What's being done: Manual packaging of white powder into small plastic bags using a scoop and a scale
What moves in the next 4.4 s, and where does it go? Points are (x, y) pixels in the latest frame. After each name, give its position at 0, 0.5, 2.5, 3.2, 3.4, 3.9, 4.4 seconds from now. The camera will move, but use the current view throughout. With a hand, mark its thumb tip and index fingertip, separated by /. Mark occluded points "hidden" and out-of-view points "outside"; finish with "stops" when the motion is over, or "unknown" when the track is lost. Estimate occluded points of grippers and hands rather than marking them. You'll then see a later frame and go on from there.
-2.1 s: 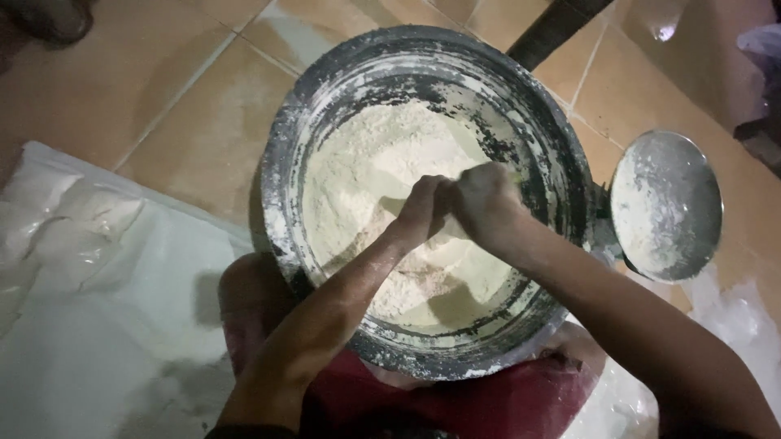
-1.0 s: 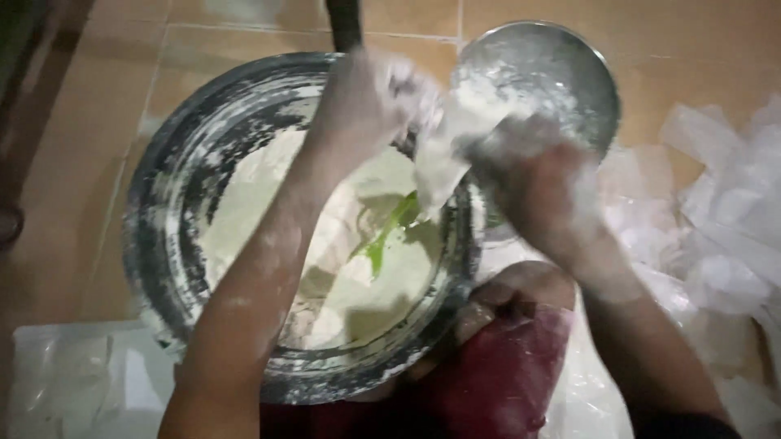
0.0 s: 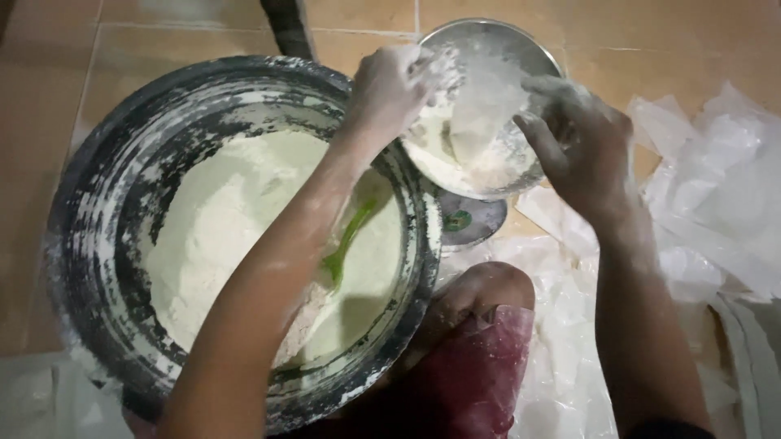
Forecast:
green plastic scoop: (348, 238) (371, 233) (601, 69) (404, 210) stops
small clear plastic bag: (481, 112) (554, 94) (514, 119) (508, 100) (501, 102) (399, 103) (239, 200)
left hand: (438, 74)/(431, 64) (274, 219)/(270, 197) (508, 34)/(499, 27) (491, 73)/(505, 55) (479, 50)/(489, 39) (344, 154)/(342, 131) (269, 261)/(265, 232)
right hand: (520, 124)/(530, 110) (395, 215)/(390, 199) (690, 139)/(686, 138) (503, 133)/(525, 92) (516, 121)/(555, 130) (449, 73)/(463, 67) (267, 402)/(206, 401)

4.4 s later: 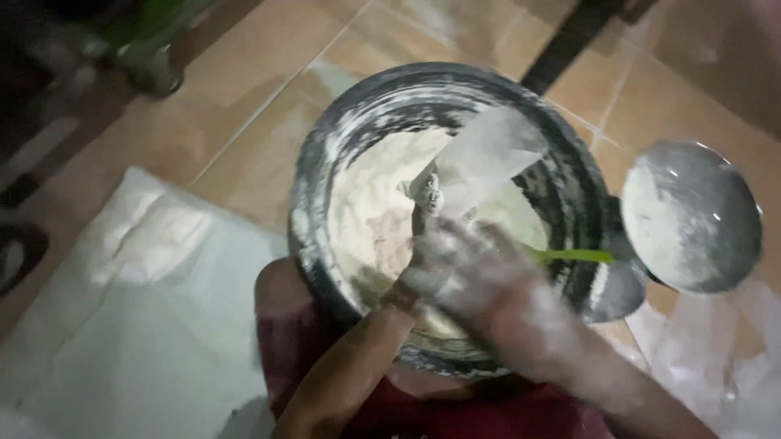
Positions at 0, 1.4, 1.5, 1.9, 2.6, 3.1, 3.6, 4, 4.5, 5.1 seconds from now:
small clear plastic bag: (476, 159) (154, 259) (161, 249) stops
small clear plastic bag: hidden hidden hidden hidden hidden outside outside outside (630, 229) (503, 186)
left hand: (457, 212)/(467, 192) (167, 273)/(167, 267) (183, 271)/(184, 265) (224, 248)/(208, 239) outside outside outside outside (581, 179)/(577, 177) (477, 196)/(486, 186)
right hand: (458, 291)/(439, 256) (298, 353)/(290, 341) (310, 350)/(300, 339) (397, 336)/(389, 326) outside outside outside outside (664, 282)/(651, 298) (506, 183)/(507, 190)

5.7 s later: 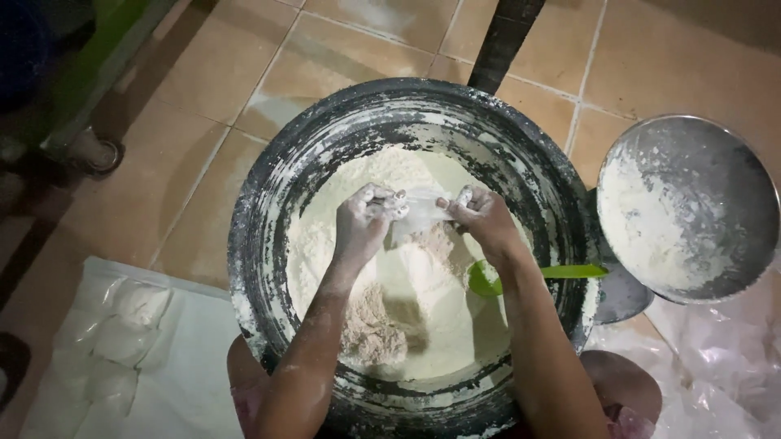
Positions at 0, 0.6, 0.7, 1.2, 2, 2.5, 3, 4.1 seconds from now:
green plastic scoop: (537, 272) (537, 272) (537, 272) (537, 272) (537, 272) (537, 272) (537, 272) (522, 257)
small clear plastic bag: (420, 212) (443, 211) (443, 214) (434, 216) (436, 201) (445, 192) (438, 206) (415, 188)
left hand: (400, 212)/(398, 207) (433, 234)/(433, 202) (439, 230)/(439, 202) (418, 212)/(420, 197) (420, 208)/(425, 191) (426, 199)/(433, 185) (421, 227)/(430, 191) (405, 175)/(403, 166)
right hand: (442, 200)/(458, 214) (440, 208)/(448, 215) (441, 210)/(453, 216) (446, 206)/(462, 212) (435, 212)/(437, 202) (439, 206)/(450, 212) (442, 207)/(451, 204) (536, 254)/(542, 252)

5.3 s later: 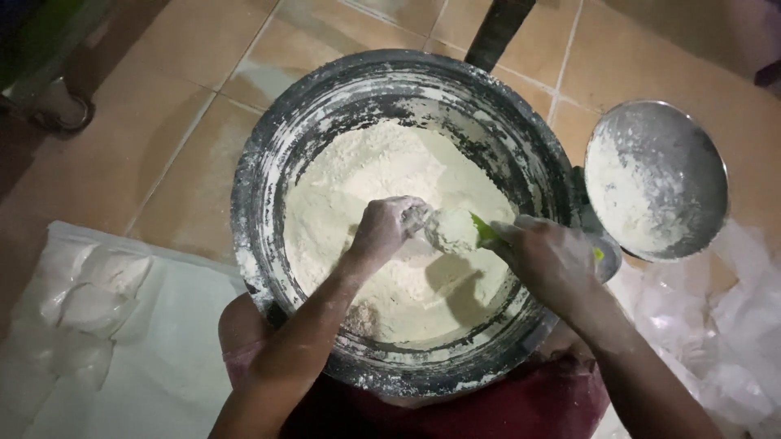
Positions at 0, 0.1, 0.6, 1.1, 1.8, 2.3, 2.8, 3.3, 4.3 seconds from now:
green plastic scoop: (491, 234) (477, 228) (418, 177) (514, 190) (489, 234) (479, 217) (434, 157) (489, 209) (531, 228)
small clear plastic bag: (423, 232) (420, 234) (422, 227) (424, 221) (423, 224) (426, 223) (424, 217) (423, 212) (576, 178)
left hand: (425, 216)/(426, 211) (420, 216)/(422, 212) (402, 202)/(399, 227) (406, 208)/(408, 201) (409, 215)/(412, 204) (413, 215)/(419, 211) (398, 181)/(408, 192) (402, 201)/(404, 197) (626, 120)/(618, 118)
right hand: (494, 247)/(505, 245) (490, 242)/(504, 246) (403, 216)/(411, 223) (522, 173)/(534, 184) (494, 241)/(504, 235) (488, 221)/(491, 225) (408, 193)/(418, 199) (496, 189)/(504, 193) (642, 191)/(666, 196)

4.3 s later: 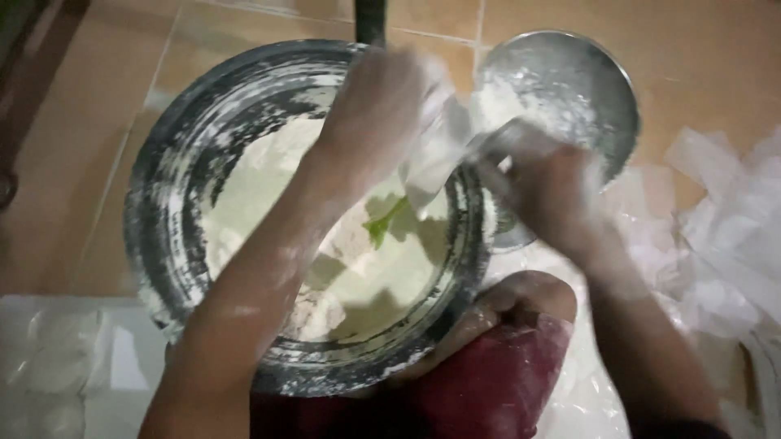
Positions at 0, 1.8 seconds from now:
green plastic scoop: (388, 219) (416, 218)
small clear plastic bag: (437, 152) (590, 132)
left hand: (429, 93)/(422, 93) (328, 204)/(327, 180)
right hand: (473, 157)/(497, 154) (435, 207)/(432, 199)

